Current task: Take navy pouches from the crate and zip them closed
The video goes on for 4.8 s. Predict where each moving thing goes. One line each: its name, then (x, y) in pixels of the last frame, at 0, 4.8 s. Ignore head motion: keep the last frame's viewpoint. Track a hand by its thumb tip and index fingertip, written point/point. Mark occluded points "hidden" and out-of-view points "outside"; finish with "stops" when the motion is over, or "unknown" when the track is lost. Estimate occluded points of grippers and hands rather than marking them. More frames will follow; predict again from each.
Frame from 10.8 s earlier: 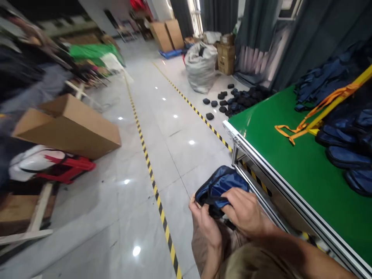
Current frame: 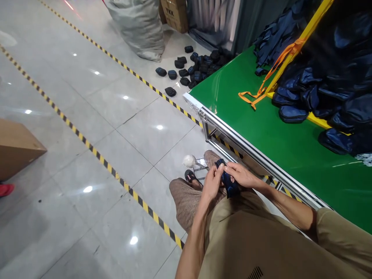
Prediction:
navy zip pouch: (227, 177) (194, 163)
right hand: (223, 167)/(230, 174) (197, 158)/(203, 163)

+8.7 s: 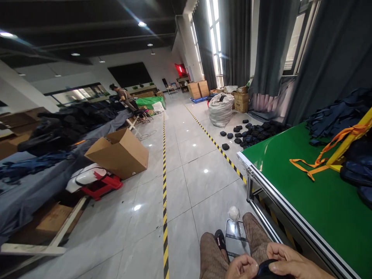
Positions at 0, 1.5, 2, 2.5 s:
navy zip pouch: (270, 270) (278, 194) hidden hidden
navy zip pouch: (366, 196) (366, 196) (353, 199) (342, 201)
right hand: (273, 268)/(275, 267) (302, 195)/(298, 190) unknown

